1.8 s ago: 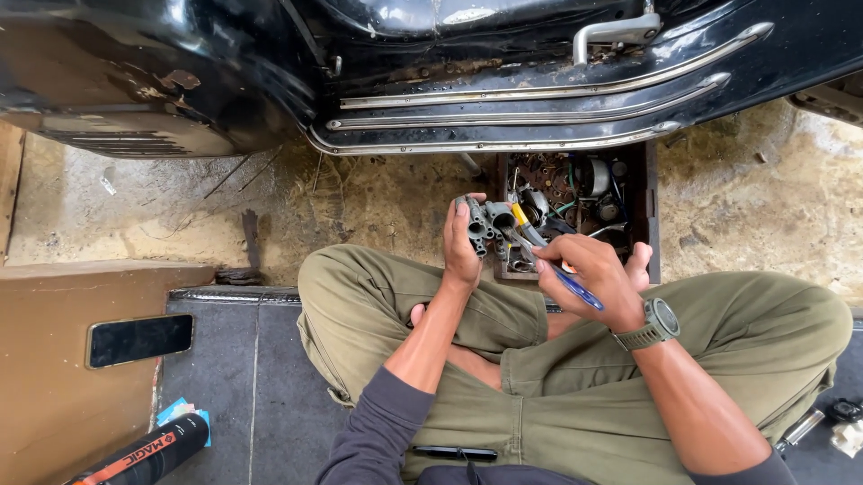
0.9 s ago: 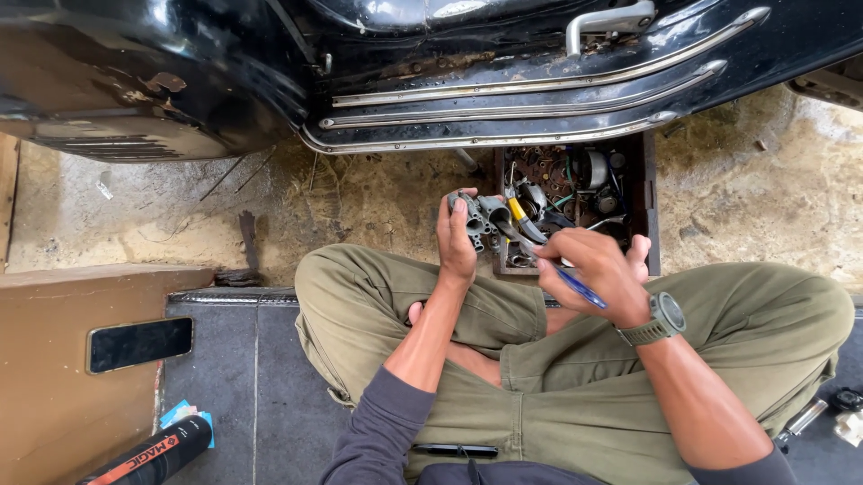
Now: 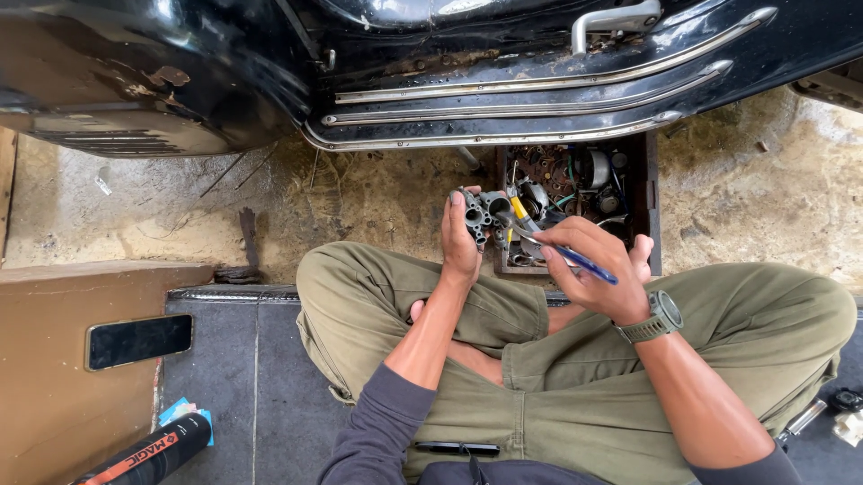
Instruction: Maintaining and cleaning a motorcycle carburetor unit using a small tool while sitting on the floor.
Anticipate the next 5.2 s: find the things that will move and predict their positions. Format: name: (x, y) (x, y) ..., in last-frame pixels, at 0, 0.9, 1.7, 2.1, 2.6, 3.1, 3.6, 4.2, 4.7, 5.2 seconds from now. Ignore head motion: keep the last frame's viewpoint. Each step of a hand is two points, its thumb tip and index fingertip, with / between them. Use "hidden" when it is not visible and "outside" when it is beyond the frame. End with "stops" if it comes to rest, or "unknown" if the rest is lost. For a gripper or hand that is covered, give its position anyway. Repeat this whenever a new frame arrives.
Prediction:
grey metal carburetor body: (484, 213) (503, 217) (507, 217) (509, 219) (514, 224) (511, 225) (507, 220) (499, 215) stops
blue-handled toothbrush: (557, 248) (574, 237) (572, 231) (577, 232) (588, 227) (589, 234) (559, 250) (537, 261) (536, 260) (543, 255)
left hand: (452, 195)/(474, 188) (480, 202)/(498, 195) (480, 190)/(519, 197) (481, 190)/(519, 201) (494, 200)/(525, 207) (486, 196)/(515, 201) (485, 190)/(515, 193) (467, 193)/(495, 190) (467, 194)/(487, 186) (474, 197)/(483, 188)
right hand: (551, 244)/(541, 242) (561, 236)/(563, 230) (557, 232)/(564, 227) (560, 231)/(566, 227) (572, 229)/(580, 222) (568, 231)/(586, 229) (546, 247)/(557, 247) (527, 258)/(538, 263) (525, 262)/(529, 256) (531, 255)/(539, 251)

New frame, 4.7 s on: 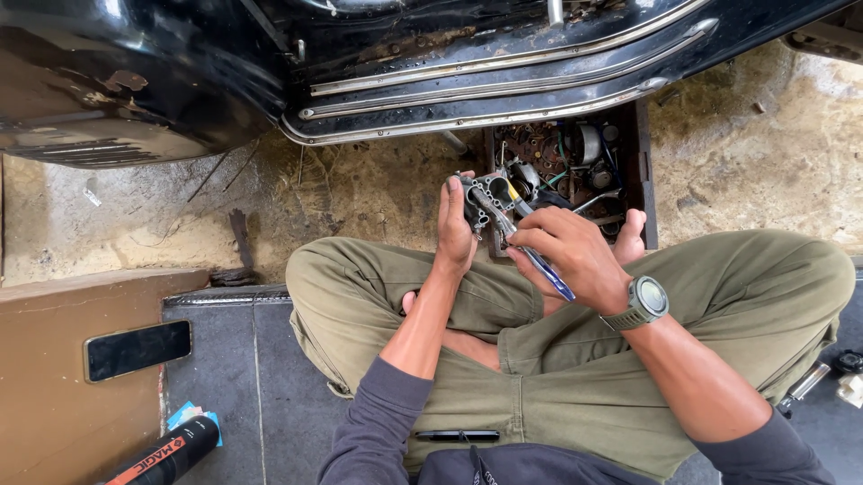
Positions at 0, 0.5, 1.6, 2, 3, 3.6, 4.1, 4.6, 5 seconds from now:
blue-handled toothbrush: (523, 247) (530, 240) (572, 205) (585, 203) (587, 195) stops
left hand: (451, 181)/(473, 171) (460, 183)/(469, 173) (474, 185)/(480, 173) (482, 188)/(487, 174) (473, 186)/(487, 177) (480, 188)/(492, 181) stops
right hand: (512, 249)/(516, 243) (518, 241)/(526, 236) (553, 207)/(560, 208) (563, 207)/(566, 203) (568, 195)/(571, 201) (563, 196)/(565, 195) (562, 192)/(575, 198) (556, 200)/(566, 198) (556, 197)/(562, 196)

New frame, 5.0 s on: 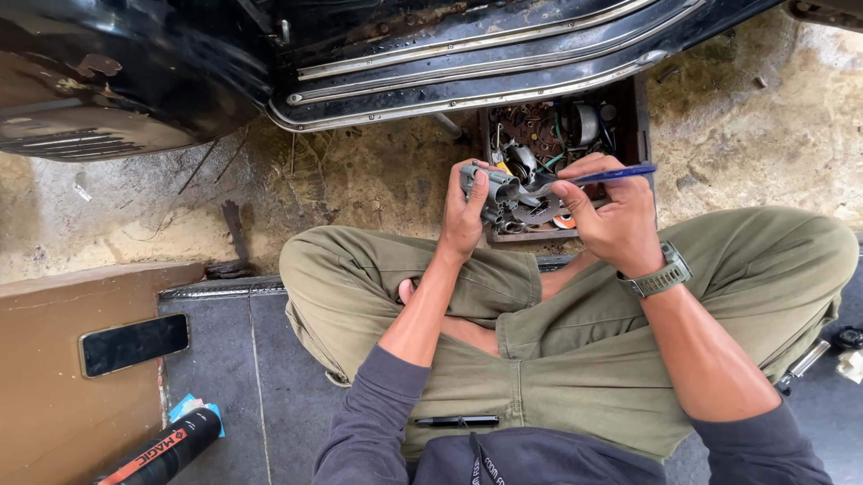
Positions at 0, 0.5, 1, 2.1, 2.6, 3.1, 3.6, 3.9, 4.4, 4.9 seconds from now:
blue-handled toothbrush: (584, 179) (577, 186) (573, 186) (561, 205) (564, 199) (553, 203) (552, 211) (544, 218) (552, 207) (568, 190)
left hand: (481, 172)/(488, 166) (483, 172)/(489, 168) (480, 170)/(486, 167) (465, 164)/(476, 160) (465, 164)/(476, 158) (463, 163)/(473, 156) (461, 164)/(474, 158) (454, 164)/(470, 158) (458, 163)/(474, 158) (468, 166)/(480, 160)
right hand: (555, 180)/(562, 179) (550, 189)/(559, 187) (548, 189)/(556, 186) (535, 205)/(539, 202) (550, 191)/(553, 193) (549, 204)/(553, 213) (546, 204)/(555, 223) (537, 210)/(545, 223) (547, 206)/(554, 223) (555, 185)/(557, 203)

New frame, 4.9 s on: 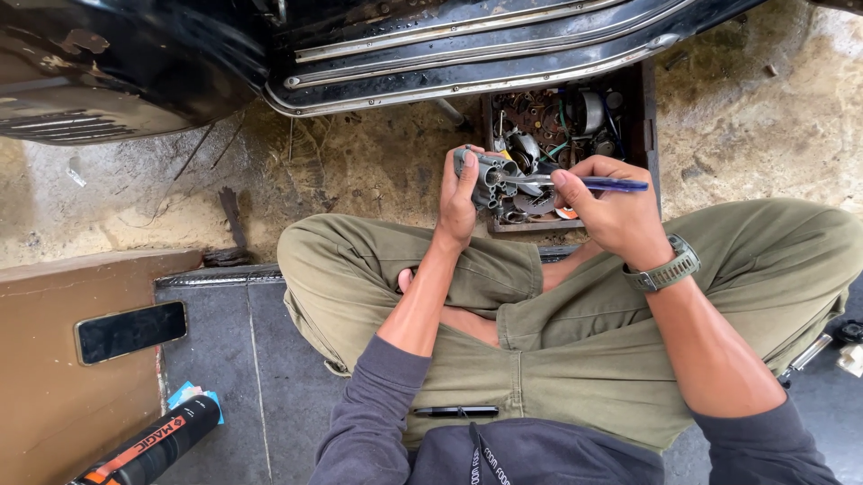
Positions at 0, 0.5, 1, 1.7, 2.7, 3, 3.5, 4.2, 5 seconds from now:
blue-handled toothbrush: (572, 182) (577, 170) (595, 162) (591, 166) (562, 198) (571, 191) (580, 185) (588, 184) (595, 176)
left hand: (469, 156)/(482, 150) (471, 156)/(481, 151) (497, 166)/(494, 156) (496, 164)/(493, 156) (465, 154)/(477, 151) (476, 157)/(486, 152) (478, 157)/(489, 152) stops
right hand: (558, 176)/(560, 195) (563, 176)/(565, 175) (576, 162)/(580, 172) (570, 174)/(579, 177) (543, 196)/(550, 193) (548, 186)/(563, 193) (553, 183)/(562, 184) (561, 175)/(572, 180) (570, 176)/(577, 175)

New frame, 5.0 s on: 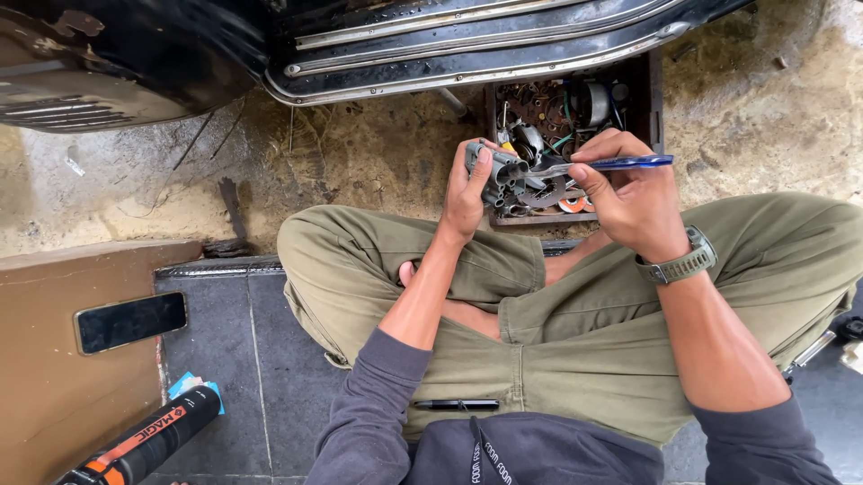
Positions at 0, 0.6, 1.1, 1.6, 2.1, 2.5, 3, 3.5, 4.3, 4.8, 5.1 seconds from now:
blue-handled toothbrush: (597, 166) (594, 162) (598, 157) (595, 150) (601, 154) (671, 136) (641, 136) (634, 151) (545, 199) (534, 208) (529, 209)
left hand: (485, 148)/(495, 147) (489, 152)/(499, 147) (491, 154)/(499, 148) (487, 151)/(496, 147) (505, 160)/(507, 152) (473, 150)/(491, 150) (470, 148)/(495, 146) (478, 154)/(501, 149) (455, 147)/(482, 146) (449, 144)/(474, 142) (447, 143)/(471, 141)
right hand: (572, 166)/(579, 165) (571, 162)/(579, 161) (579, 156)/(594, 157) (583, 142)/(589, 172) (579, 156)/(584, 171) (669, 126)/(670, 139) (639, 123)/(628, 147) (630, 136)/(621, 160) (534, 201)/(535, 194) (521, 209)/(527, 208) (524, 209)/(520, 210)

